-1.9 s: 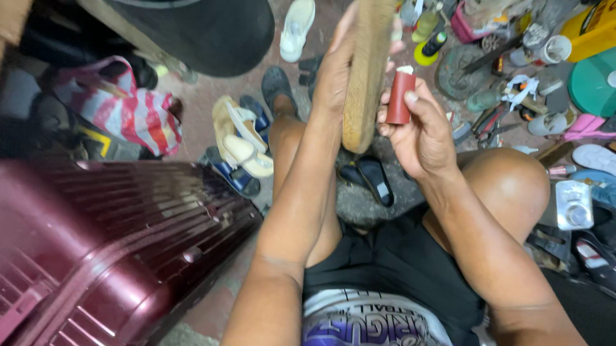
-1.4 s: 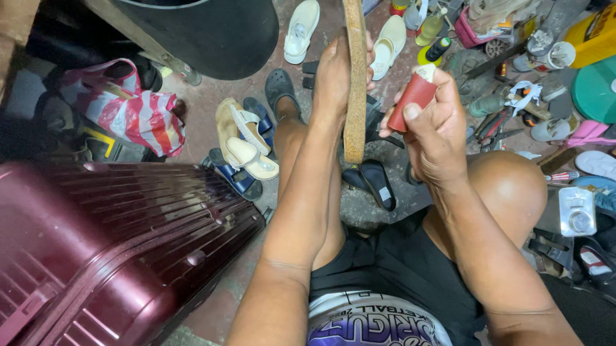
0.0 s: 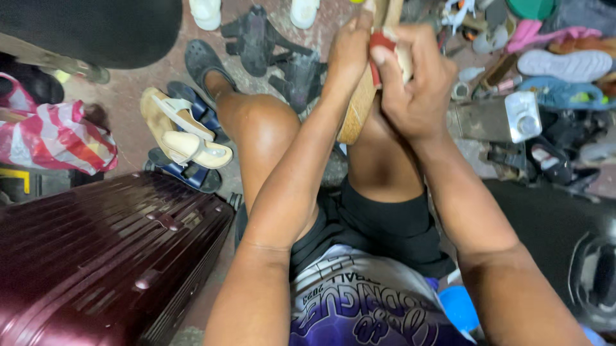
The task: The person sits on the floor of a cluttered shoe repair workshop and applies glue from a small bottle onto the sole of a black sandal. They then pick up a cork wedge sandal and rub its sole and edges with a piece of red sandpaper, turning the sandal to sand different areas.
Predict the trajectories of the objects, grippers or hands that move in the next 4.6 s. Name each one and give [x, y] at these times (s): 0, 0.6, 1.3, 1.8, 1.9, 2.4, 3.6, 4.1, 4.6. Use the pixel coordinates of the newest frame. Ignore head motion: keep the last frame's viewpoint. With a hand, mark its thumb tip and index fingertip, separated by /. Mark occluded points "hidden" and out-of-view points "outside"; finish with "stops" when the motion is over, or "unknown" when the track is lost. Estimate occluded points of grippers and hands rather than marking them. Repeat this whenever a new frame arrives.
tan cork wedge sole: [371, 62] [365, 48] [382, 64] [380, 51] [376, 55] [390, 61] [387, 66] [382, 70] [376, 74]
piece of red sandpaper: [385, 56] [413, 87] [372, 53] [370, 98] [427, 69] [372, 70] [378, 68] [431, 34] [394, 44]
left hand: [360, 6]/[368, 26] outside/[373, 19] outside/[375, 7] outside/[367, 8] outside/[371, 12] [371, 13]/[372, 20] [384, 20]/[382, 26] unknown
right hand: [376, 69]/[380, 60] [404, 76]/[412, 65] [368, 70]/[370, 62] [379, 91]/[382, 82] [409, 87]/[424, 67] [374, 81]/[379, 70] [372, 69]/[385, 66] [419, 22]/[435, 25] [383, 45]/[394, 40]

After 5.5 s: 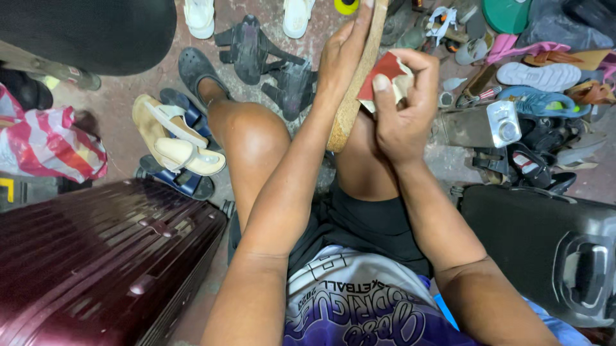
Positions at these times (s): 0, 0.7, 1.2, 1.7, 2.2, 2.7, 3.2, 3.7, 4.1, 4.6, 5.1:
tan cork wedge sole: [364, 63] [364, 62] [359, 75] [370, 68] [342, 45] [335, 45] [391, 21] [376, 30] [403, 77] [411, 102] [371, 88]
piece of red sandpaper: [385, 79] [382, 63] [389, 47] [397, 30] [440, 26] [421, 89] [477, 60] [465, 65] [523, 90] [483, 100] [412, 113]
left hand: [366, 9]/[380, 35] [364, 8]/[365, 30] [362, 9]/[367, 29] [365, 9]/[358, 22] outside/[361, 19] [285, 5]/[324, 1] [363, 21]/outside [338, 7]/outside [338, 72]/[348, 35] [365, 157]/[377, 131] [361, 166]/[356, 128]
right hand: [383, 67]/[397, 51] [382, 42]/[398, 32] [378, 42]/[399, 22] [387, 32]/[408, 22] [438, 26]/[440, 9] [425, 87]/[419, 65] [484, 58]/[474, 41] [474, 63]/[467, 45] [523, 92]/[524, 66] [495, 98]/[486, 74] [418, 101]/[415, 96]

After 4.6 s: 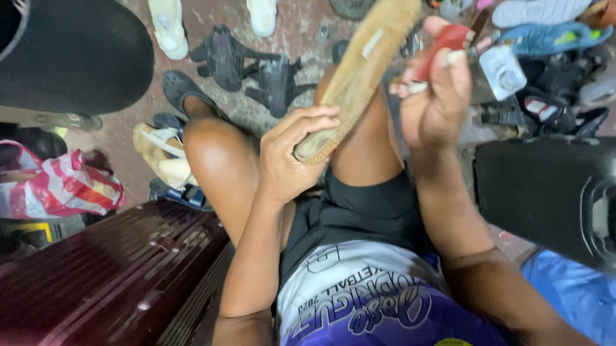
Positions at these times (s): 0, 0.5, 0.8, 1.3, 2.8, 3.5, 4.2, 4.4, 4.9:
tan cork wedge sole: [358, 77] [321, 68] [324, 72] [325, 88] [331, 100] [315, 108] stops
piece of red sandpaper: [442, 55] [364, 88] [322, 134] [327, 106] [347, 107] [321, 102] [304, 68] [297, 94] [295, 99]
left hand: [328, 144]/[329, 115] [333, 153]/[312, 116] [325, 154]/[310, 114] [321, 155]/[316, 115] [262, 95]/[264, 62] [262, 19]/[279, 37] [242, 31]/[270, 41] [243, 33]/[264, 36] [240, 32]/[259, 36]
right hand: [452, 50]/[440, 25] [366, 75]/[364, 69] [321, 107]/[320, 97] [325, 105]/[318, 94] [341, 107]/[352, 89] [316, 95]/[325, 87] [303, 65]/[304, 42] [296, 76]/[296, 54] [292, 83]/[287, 65]

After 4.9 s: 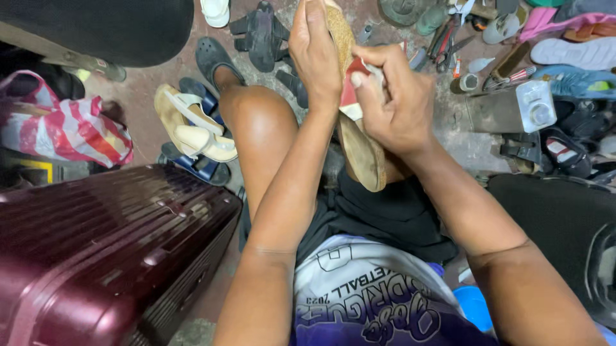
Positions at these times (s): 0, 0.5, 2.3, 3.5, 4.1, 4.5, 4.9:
tan cork wedge sole: [349, 101] [351, 102] [191, 142] [255, 164] [255, 164] hidden hidden
tan cork wedge sole: [169, 114] [169, 114] hidden [175, 130] [146, 110] [207, 51] [330, 53]
piece of red sandpaper: [361, 85] [358, 92] [399, 108] hidden [382, 116] [382, 115] [438, 107]
left hand: [313, 8]/[326, 17] [311, 8]/[320, 11] [172, 112]/[156, 116] [186, 134]/[173, 144] [161, 110]/[157, 110] [150, 37]/[210, 13] [284, 33]/[330, 15]
right hand: [363, 67]/[363, 48] [362, 72]/[360, 54] [397, 109]/[401, 88] [416, 148]/[420, 134] [379, 116]/[383, 99] [383, 115]/[384, 90] [438, 109]/[444, 89]

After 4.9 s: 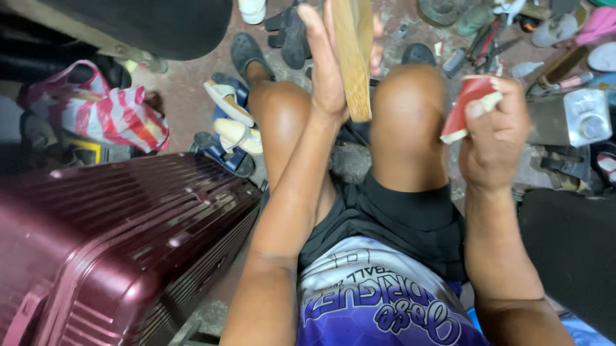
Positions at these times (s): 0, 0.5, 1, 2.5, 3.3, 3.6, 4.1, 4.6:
tan cork wedge sole: [353, 43] [335, 45] [371, 78] [430, 96] [427, 94] [417, 102] [421, 96] [433, 99]
piece of red sandpaper: [472, 107] [436, 96] [512, 34] [427, 146] [412, 147] [419, 142] [427, 125] [398, 147]
left hand: [310, 23]/[360, 6] [302, 49]/[338, 13] [270, 64]/[317, 16] [380, 157]/[395, 134] [382, 157]/[391, 133] [383, 157]/[394, 132] [379, 162]/[394, 134] [381, 159]/[395, 137]
right hand: [471, 109]/[480, 87] [444, 87]/[438, 73] [521, 23]/[523, 12] [439, 119]/[446, 116] [426, 120]/[428, 112] [419, 119]/[421, 116] [425, 121]/[439, 106] [401, 141]/[403, 129]

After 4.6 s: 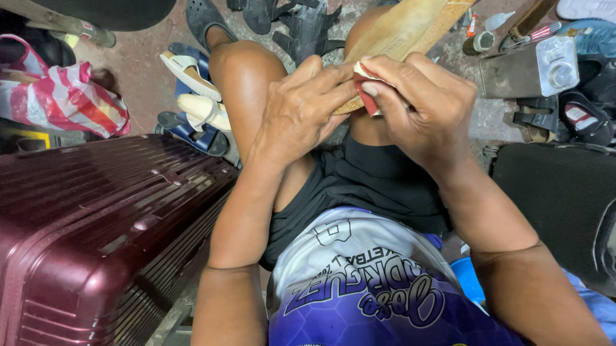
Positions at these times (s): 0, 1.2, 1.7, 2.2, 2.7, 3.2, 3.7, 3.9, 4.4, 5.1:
tan cork wedge sole: [404, 34] [398, 33] [370, 50] [355, 38] [362, 35] [348, 28] [321, 42] [332, 41] [325, 39] [333, 51]
piece of red sandpaper: [369, 88] [413, 55] [432, 52] [378, 75] [375, 74] [361, 85] [359, 65] [352, 43] [345, 61] [360, 24]
left hand: [353, 110]/[366, 81] [345, 116]/[364, 79] [359, 125]/[353, 81] [339, 67]/[340, 60] [338, 25]/outside outside outside outside outside outside
right hand: [372, 81]/[373, 66] [399, 55]/[402, 40] [436, 45]/[438, 24] [382, 69]/[377, 51] [380, 72]/[374, 52] [366, 79]/[362, 61] [355, 54]/[366, 47] [347, 35]/[358, 26] [354, 27]/[364, 14] [363, 14]/[371, 17]

